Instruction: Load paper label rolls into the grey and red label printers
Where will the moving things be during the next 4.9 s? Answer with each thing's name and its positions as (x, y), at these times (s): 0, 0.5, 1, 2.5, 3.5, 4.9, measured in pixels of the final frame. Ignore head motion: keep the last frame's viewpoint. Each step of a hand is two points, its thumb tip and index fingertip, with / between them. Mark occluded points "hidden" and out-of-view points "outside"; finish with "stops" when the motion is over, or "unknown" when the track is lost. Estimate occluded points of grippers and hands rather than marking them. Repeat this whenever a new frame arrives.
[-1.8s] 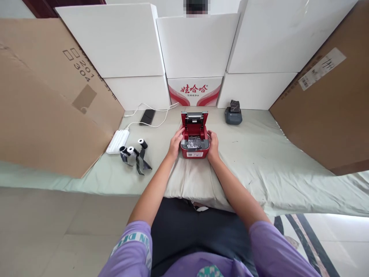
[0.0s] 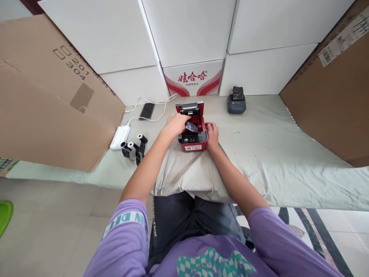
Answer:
black label roll with white core: (191, 126) (191, 125) (192, 126) (136, 108) (188, 130) (192, 139)
left hand: (187, 127)/(193, 123) (186, 122)/(194, 120) (187, 127)/(192, 125) (137, 124)/(121, 117) (188, 129)/(191, 125) (193, 114)/(191, 122)

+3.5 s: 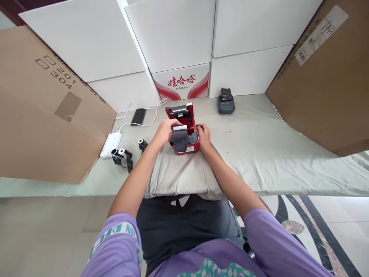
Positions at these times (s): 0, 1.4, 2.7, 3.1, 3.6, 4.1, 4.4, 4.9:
red label printer with black lid: (187, 138) (185, 138) (247, 118) (260, 120) stops
small grey label printer: (226, 105) (226, 105) (226, 105) (226, 105) (225, 105) (206, 121) (189, 142) (186, 140)
black label roll with white core: (180, 132) (184, 141) hidden hidden hidden hidden hidden hidden
left hand: (179, 131)/(182, 127) (182, 116)/(181, 124) (252, 139)/(228, 109) (262, 135)/(242, 111) unknown
right hand: (198, 126)/(196, 127) (198, 126)/(196, 127) (265, 115)/(257, 113) (286, 116)/(279, 114) (231, 103)/(232, 101) (211, 129)/(212, 120) (194, 147)/(192, 138) (196, 128)/(191, 129)

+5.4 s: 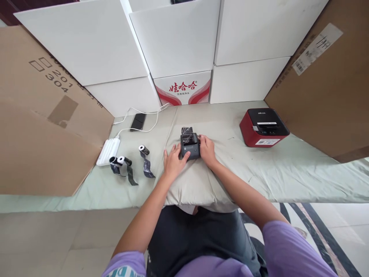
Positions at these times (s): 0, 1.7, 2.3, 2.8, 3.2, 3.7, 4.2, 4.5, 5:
black label roll with white core: hidden (190, 137) (192, 138) (190, 140) (192, 139) (192, 138) (193, 138) (190, 129) (117, 140)
right hand: (202, 135)/(196, 139) (194, 127)/(194, 133) (186, 139)/(186, 137) (190, 140)/(190, 140) (192, 140)/(192, 136) (194, 139)/(193, 135) (193, 142)/(192, 138) (189, 130)/(190, 124) (122, 142)/(113, 136)

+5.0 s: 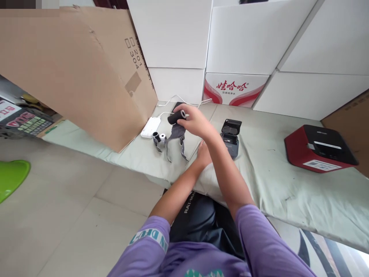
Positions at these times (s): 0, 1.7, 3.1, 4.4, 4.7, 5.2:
small grey label printer: (230, 142) (219, 142) hidden (225, 144) (225, 145) (224, 147)
black label roll with white core: (177, 117) (171, 140) stops
black label roll with white core: (182, 139) (206, 113) (228, 141) (225, 140) hidden hidden
right hand: (178, 121)/(172, 113) (206, 112)/(201, 104) (222, 135)/(226, 135) (234, 121)/(232, 119) (234, 133)/(232, 131) (227, 142)/(226, 134)

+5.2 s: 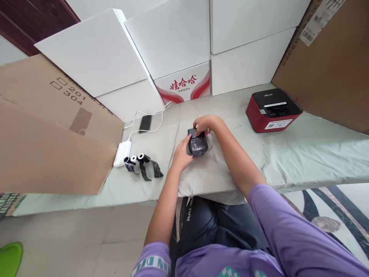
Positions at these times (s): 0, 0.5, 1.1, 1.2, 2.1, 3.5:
small grey label printer: (197, 142) (197, 142) (198, 141) (197, 142) (199, 129) (238, 98)
left hand: (196, 155)/(192, 134) (194, 153)/(192, 136) (198, 154)/(191, 136) (198, 154)/(191, 137) (208, 142)/(193, 118) (238, 109)/(227, 97)
right hand: (196, 137)/(194, 129) (195, 137)/(193, 129) (201, 133)/(197, 127) (202, 133)/(198, 125) (208, 121)/(203, 114) (251, 103)/(245, 105)

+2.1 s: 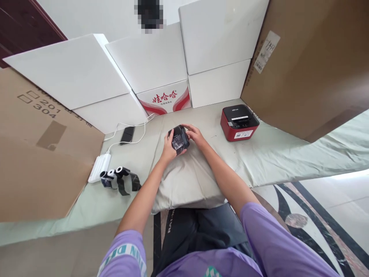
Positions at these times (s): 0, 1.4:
small grey label printer: (179, 139) (213, 111)
left hand: (188, 151)/(174, 129) (214, 120)/(204, 110)
right hand: (186, 132)/(182, 126) (218, 118)/(214, 118)

